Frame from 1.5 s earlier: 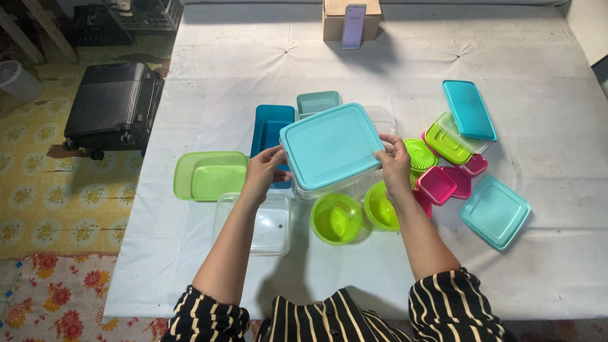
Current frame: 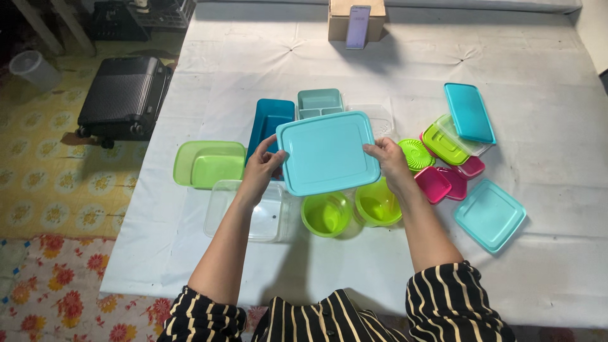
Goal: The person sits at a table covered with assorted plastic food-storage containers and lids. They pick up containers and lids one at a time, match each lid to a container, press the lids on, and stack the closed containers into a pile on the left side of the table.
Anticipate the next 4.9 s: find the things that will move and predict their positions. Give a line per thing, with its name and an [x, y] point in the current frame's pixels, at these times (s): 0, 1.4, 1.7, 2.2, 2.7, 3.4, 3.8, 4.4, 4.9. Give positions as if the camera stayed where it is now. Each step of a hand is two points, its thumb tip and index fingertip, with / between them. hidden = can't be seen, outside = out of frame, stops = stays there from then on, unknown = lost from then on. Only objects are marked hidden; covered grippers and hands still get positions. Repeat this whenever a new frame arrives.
clear rectangular container: [329, 161] [273, 183] [263, 209] [266, 218] [270, 221] [273, 223] [272, 224] [258, 226] [249, 216]
light blue rectangular lid: [328, 153] [270, 169] [261, 201] [266, 216] [271, 219] [273, 221] [272, 223] [258, 223] [249, 213]
clear rectangular container: [247, 211] [184, 195] [159, 199] stops
left hand: [284, 152]/[280, 138] [224, 211]/[222, 207] [204, 202]/[206, 199] [227, 215]/[220, 194] [231, 205]/[228, 196] [234, 206]/[232, 203] [232, 213]/[227, 210] [253, 215]/[241, 195] [258, 211]/[246, 189]
right hand: [365, 147]/[367, 146] [311, 170]/[312, 167] [295, 195]/[301, 192] [299, 210]/[305, 207] [294, 186]/[295, 179] [296, 190]/[299, 187] [292, 189]/[295, 185] [280, 212]/[275, 188] [267, 210]/[261, 190]

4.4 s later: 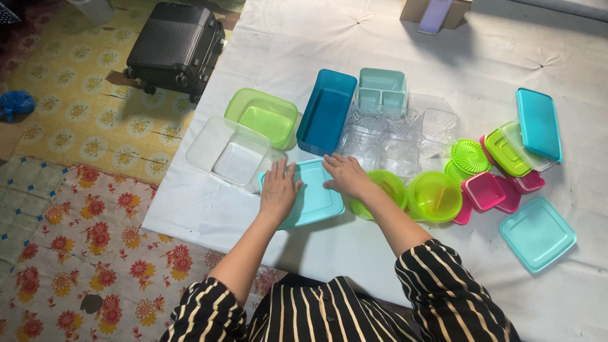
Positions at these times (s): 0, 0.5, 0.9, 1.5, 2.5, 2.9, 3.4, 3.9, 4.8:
clear rectangular container: [303, 196] [295, 185] stops
light blue rectangular lid: [303, 193] [295, 181] [296, 182] [300, 182] [299, 182] stops
left hand: [301, 184]/[291, 162] [304, 181]/[296, 158] [306, 181]/[298, 157] [275, 177]/[270, 164] [264, 186]/[255, 175] [259, 181]/[258, 185] [264, 191]/[253, 176] [266, 197]/[252, 175] [274, 204]/[266, 200]
right hand: [326, 187]/[324, 162] [313, 182]/[312, 161] [313, 182]/[309, 163] [316, 181]/[314, 159] [339, 196]/[343, 189] [337, 194]/[342, 187] [338, 191]/[342, 188] [337, 190]/[339, 189] [333, 181]/[338, 179]

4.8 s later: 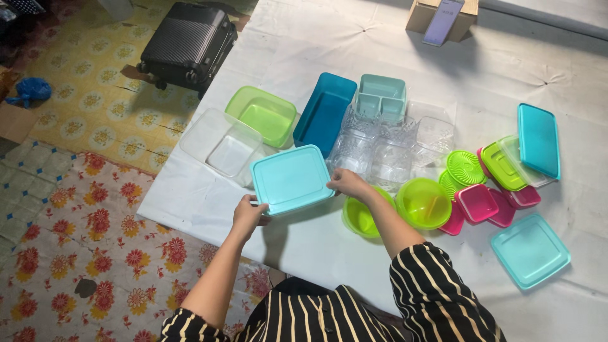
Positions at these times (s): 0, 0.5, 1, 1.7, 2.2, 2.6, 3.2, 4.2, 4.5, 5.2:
clear rectangular container: [295, 186] [306, 175] [302, 95] [283, 70] [289, 81] [289, 73] stops
light blue rectangular lid: [292, 180] [303, 153] [307, 67] [284, 52] [289, 67] [290, 55] stops
translucent green rectangular container: [260, 116] [260, 116] [260, 116] [260, 116] [260, 116] [260, 116] [260, 117] [325, 131] [361, 145] [393, 165]
left hand: [266, 204]/[259, 199] [259, 169]/[265, 171] [241, 140]/[244, 135] [249, 112]/[254, 111] [249, 112]/[254, 112] [248, 115]/[252, 113] [249, 118]/[253, 118] [283, 111]/[287, 108] [324, 130]/[326, 126] [360, 150]/[359, 147]
right hand: [327, 186]/[333, 185] [345, 160]/[347, 164] [344, 104]/[346, 110] [313, 84]/[315, 88] [317, 95]/[320, 101] [322, 90]/[328, 99] [293, 132]/[288, 130] [373, 147]/[367, 141] [412, 163]/[407, 155] [477, 186]/[476, 180]

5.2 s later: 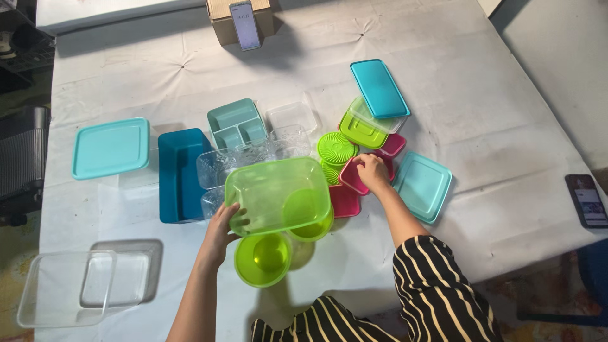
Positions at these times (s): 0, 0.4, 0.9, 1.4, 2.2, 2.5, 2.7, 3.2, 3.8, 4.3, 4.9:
translucent green rectangular container: [277, 196] [276, 196] [278, 200] [280, 192] [284, 192] [283, 198] [286, 200] [290, 198] [288, 197] [277, 197] [269, 211]
lime green rectangular lid: [364, 129] [364, 129] [363, 129] [358, 126] [376, 129] [318, 169] [301, 184] [291, 189] [290, 189] [277, 189] [270, 207]
left hand: [235, 205]/[238, 198] [234, 206]/[234, 199] [231, 205]/[234, 203] [235, 208]/[233, 199] [245, 209]/[240, 191] [244, 204]/[244, 191] [242, 199]/[248, 192] [250, 201]/[248, 193] [248, 202]/[246, 191] [235, 194]/[229, 177] [228, 189]/[234, 181]
right hand: [359, 165]/[355, 160] [363, 148]/[362, 142] [361, 148]/[362, 143] [358, 141]/[365, 136] [415, 143]/[431, 129] [363, 161]/[365, 146] [346, 171]/[348, 159] [338, 177]/[341, 163] [335, 165]/[330, 164] [323, 166]/[322, 152] [309, 157]/[294, 166]

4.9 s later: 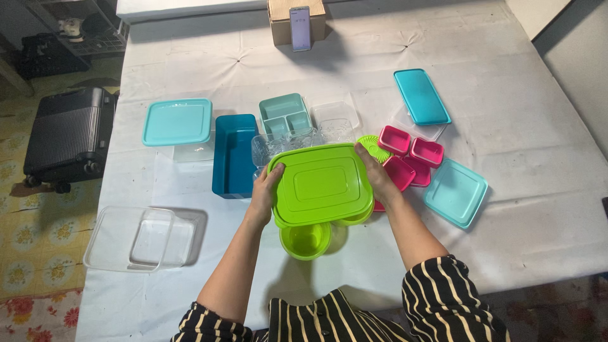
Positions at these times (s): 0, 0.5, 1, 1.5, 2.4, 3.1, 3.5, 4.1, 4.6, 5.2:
clear rectangular container: [138, 238] [138, 238] [138, 238] [138, 238] [138, 238] [138, 238] [138, 238] [148, 237] [180, 240] [227, 195]
translucent green rectangular container: [320, 188] [318, 192] [307, 163] [303, 168] [298, 175] [210, 187] [180, 189] [185, 190] [176, 190] [176, 190]
lime green rectangular lid: [320, 184] [318, 189] [307, 155] [303, 161] [295, 168] [205, 173] [176, 177] [183, 185] [172, 186] [172, 186]
left hand: [280, 166]/[284, 161] [277, 170]/[281, 166] [272, 168]/[271, 166] [264, 174]/[269, 172] [253, 192]/[261, 188] [149, 233]/[146, 224] [112, 236]/[104, 226] [111, 245]/[101, 235] [138, 244]/[142, 238] [186, 203]/[189, 196]
right hand: [359, 145]/[340, 154] [352, 150]/[334, 159] [350, 152]/[338, 148] [343, 166]/[339, 157] [340, 170]/[338, 157] [242, 179]/[258, 172] [205, 183]/[223, 179] [215, 192]/[227, 184] [219, 199]/[221, 196] [291, 161]/[285, 156]

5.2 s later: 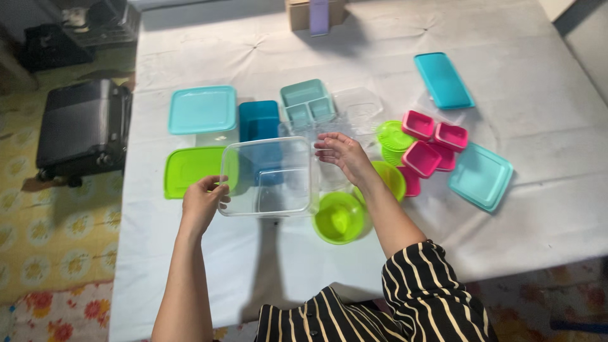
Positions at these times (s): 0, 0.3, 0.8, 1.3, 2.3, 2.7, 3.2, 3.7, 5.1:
clear rectangular container: [267, 177] [308, 154] [355, 141] [374, 139] [374, 141] [374, 141] [372, 152] [367, 155] [273, 228]
light blue rectangular lid: [481, 178] [481, 178] [481, 178] [483, 176] [496, 107] [455, 95] [373, 140] [366, 142] [271, 224]
left hand: [226, 185]/[227, 179] [265, 164]/[265, 160] [316, 148]/[312, 144] [334, 144]/[328, 139] [334, 146]/[326, 142] [335, 148]/[328, 142] [329, 145]/[326, 139] [329, 147]/[320, 147] [231, 218]/[228, 213]
right hand: [328, 141]/[321, 137] [397, 142]/[392, 137] [447, 181]/[453, 173] [443, 191]/[455, 180] [492, 122]/[504, 123] [522, 105]/[515, 103] [415, 108]/[412, 110] [403, 105]/[399, 119] [294, 199]/[294, 185]

